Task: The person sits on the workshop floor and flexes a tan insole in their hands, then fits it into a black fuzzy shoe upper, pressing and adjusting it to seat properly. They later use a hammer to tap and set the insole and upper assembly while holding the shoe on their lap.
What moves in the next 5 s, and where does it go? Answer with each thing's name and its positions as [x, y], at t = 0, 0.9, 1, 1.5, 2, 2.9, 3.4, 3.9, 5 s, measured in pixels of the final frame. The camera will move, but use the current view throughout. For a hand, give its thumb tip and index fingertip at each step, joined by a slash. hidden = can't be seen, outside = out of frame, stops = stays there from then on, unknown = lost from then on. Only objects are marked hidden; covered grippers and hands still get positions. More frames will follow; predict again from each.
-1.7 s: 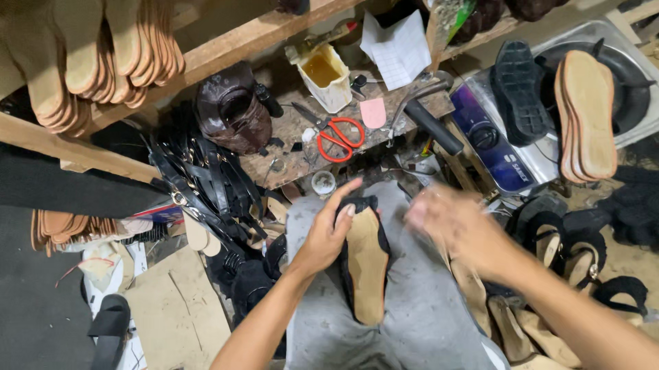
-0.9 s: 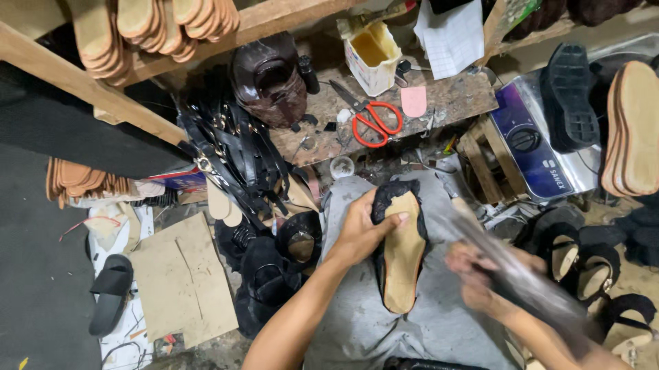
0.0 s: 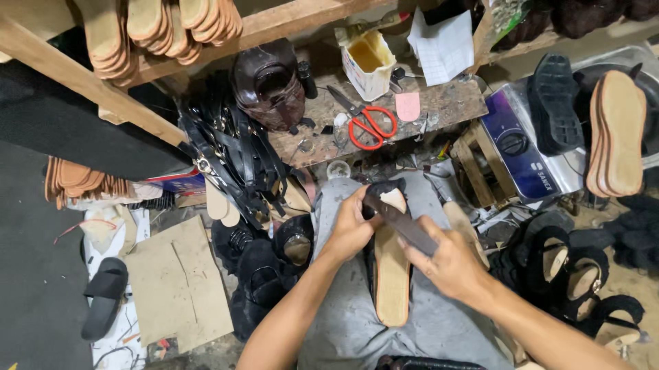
black shoe on a last with tan insole: [390, 253] [375, 251] [391, 238] [392, 201] [405, 217] [400, 158] [402, 145] [405, 190] [370, 188]
hammer with black handle: [404, 224] [455, 128] stops
left hand: [393, 216]/[389, 193] [326, 210]/[342, 170] [331, 196]/[337, 153] [381, 238]/[372, 201] [328, 194]/[306, 155] [355, 170]/[346, 149] [348, 158]/[335, 134] [362, 173]/[385, 160] [362, 198]/[335, 163]
right hand: [409, 245]/[414, 231] [431, 265]/[408, 236] [444, 277]/[414, 247] [392, 279]/[423, 251] [462, 260]/[437, 229] [449, 137]/[434, 134] [446, 156]/[443, 112] [417, 228]/[441, 150] [438, 240]/[451, 214]

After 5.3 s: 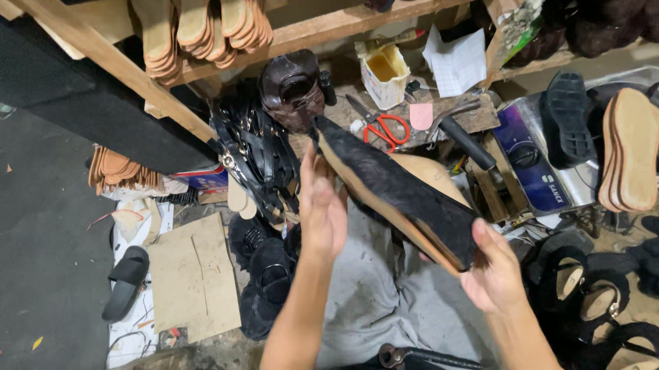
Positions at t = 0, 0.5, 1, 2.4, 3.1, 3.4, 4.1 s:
black shoe on a last with tan insole: [399, 195] [378, 182] [394, 189] [400, 203] [384, 204] [380, 208] [377, 215]
metal lasting pliers: [422, 359] [408, 354] [457, 169] [427, 207] [408, 210] [407, 205] [396, 224]
left hand: [335, 191]/[320, 150] [370, 174]/[355, 150] [392, 184]/[378, 151] [385, 197]/[398, 167] [373, 195]/[373, 144] [370, 201]/[369, 146] [364, 208]/[362, 156]
right hand: [473, 222]/[446, 214] [422, 346]/[415, 334] [412, 201]/[440, 177] [464, 241]/[459, 218] [427, 227]/[426, 213] [431, 235]/[432, 215] [423, 239]/[418, 221]

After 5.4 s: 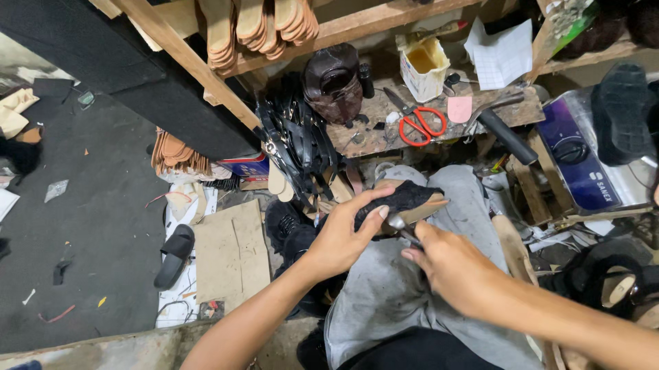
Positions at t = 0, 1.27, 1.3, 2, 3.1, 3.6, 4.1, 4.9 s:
black shoe on a last with tan insole: [399, 207] [400, 227] [406, 230] [431, 240] [432, 251] [435, 253] [423, 246] [438, 182]
hammer with black handle: [502, 133] [502, 116] [501, 118] [597, 216] [477, 214] [489, 169] [491, 129] [493, 132]
metal lasting pliers: [408, 232] [424, 320] stops
left hand: [382, 213]/[392, 191] [392, 191]/[396, 194] [404, 192]/[404, 197] [415, 162]/[451, 192] [414, 169]/[450, 192] [420, 176]/[448, 184] [411, 221]/[409, 203] [428, 221]/[425, 190]
right hand: [405, 253]/[414, 243] [501, 159]/[498, 154] [505, 149]/[507, 141] [538, 254]/[531, 245] [458, 231]/[471, 221] [482, 187]/[489, 197] [485, 156]/[492, 143] [425, 267]/[461, 220]

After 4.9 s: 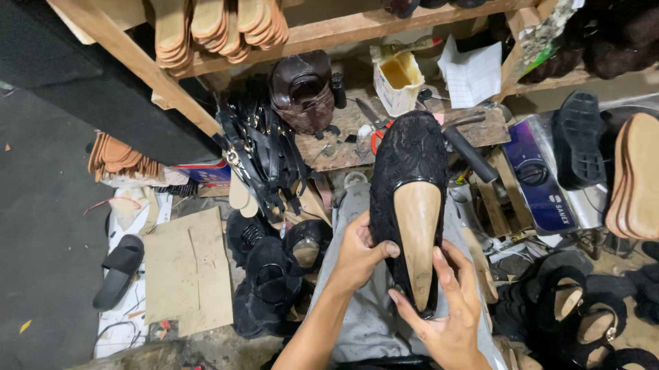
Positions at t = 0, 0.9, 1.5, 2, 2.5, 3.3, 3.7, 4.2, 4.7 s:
black shoe on a last with tan insole: [410, 206] [417, 267] [413, 313] [413, 321] [411, 297] [409, 306] [401, 300] [399, 318] [407, 268]
left hand: [399, 247]/[396, 211] [410, 312]/[394, 240] [432, 358]/[404, 262] [430, 364]/[424, 288] [434, 337]/[420, 268] [427, 339]/[418, 269] [419, 329]/[412, 265] [418, 358]/[382, 266] [419, 292]/[419, 232]
right hand: [396, 294]/[434, 248] [420, 301]/[449, 220] [429, 280]/[430, 282] [420, 280]/[421, 281] [405, 341]/[419, 282] [414, 340]/[418, 296] [410, 322]/[416, 289] [410, 344]/[417, 313] [419, 287]/[410, 253]

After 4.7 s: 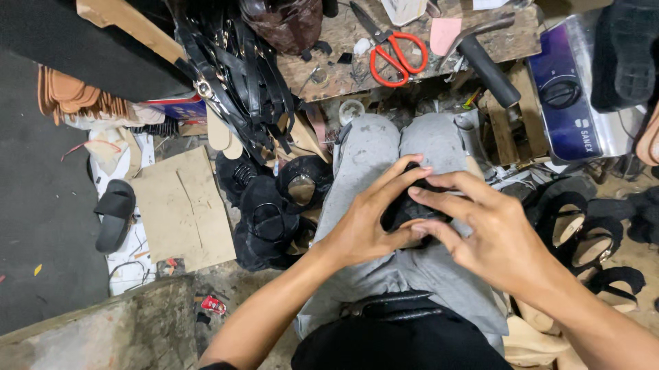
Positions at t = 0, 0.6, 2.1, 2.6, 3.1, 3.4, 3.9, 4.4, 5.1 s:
black shoe on a last with tan insole: [412, 209] [404, 203] [419, 184] [461, 212] [445, 195] [424, 179] [402, 186] [401, 205] [404, 207]
left hand: [424, 234]/[427, 167] [428, 212]/[420, 156] [426, 195]/[427, 170] [479, 214]/[468, 205] [446, 193]/[443, 176] [422, 179]/[424, 151] [416, 190]/[407, 139] [422, 198]/[414, 144] [420, 211]/[414, 156]
right hand: [424, 228]/[416, 193] [433, 197]/[422, 180] [448, 198]/[437, 180] [486, 220]/[481, 206] [481, 203]/[479, 191] [463, 190]/[453, 173] [431, 165]/[425, 150] [426, 179]/[419, 164] [420, 194]/[416, 178]

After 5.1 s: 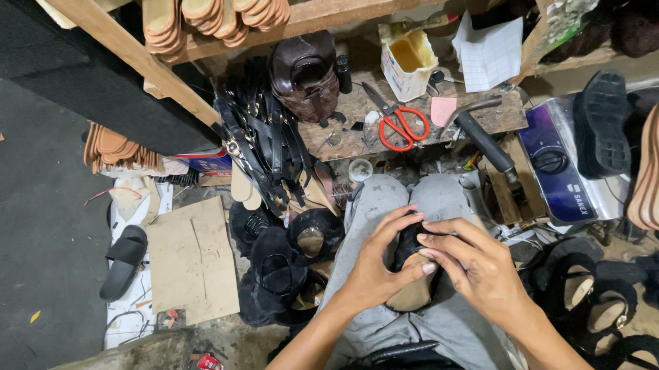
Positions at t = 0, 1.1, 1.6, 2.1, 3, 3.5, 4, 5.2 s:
black shoe on a last with tan insole: [414, 265] [415, 266] [418, 262] [418, 265] [418, 275] [408, 267] [402, 260] [409, 271]
left hand: [430, 269]/[422, 217] [433, 271]/[424, 217] [433, 258]/[430, 214] [432, 252]/[436, 216] [430, 266]/[406, 195] [418, 263]/[399, 196] [414, 266]/[399, 204] [422, 259]/[428, 220]
right hand: [429, 253]/[425, 238] [431, 253]/[427, 236] [443, 241]/[442, 232] [449, 244]/[441, 233] [431, 226]/[424, 233] [411, 237]/[418, 228] [423, 234]/[417, 233] [426, 245]/[431, 239]

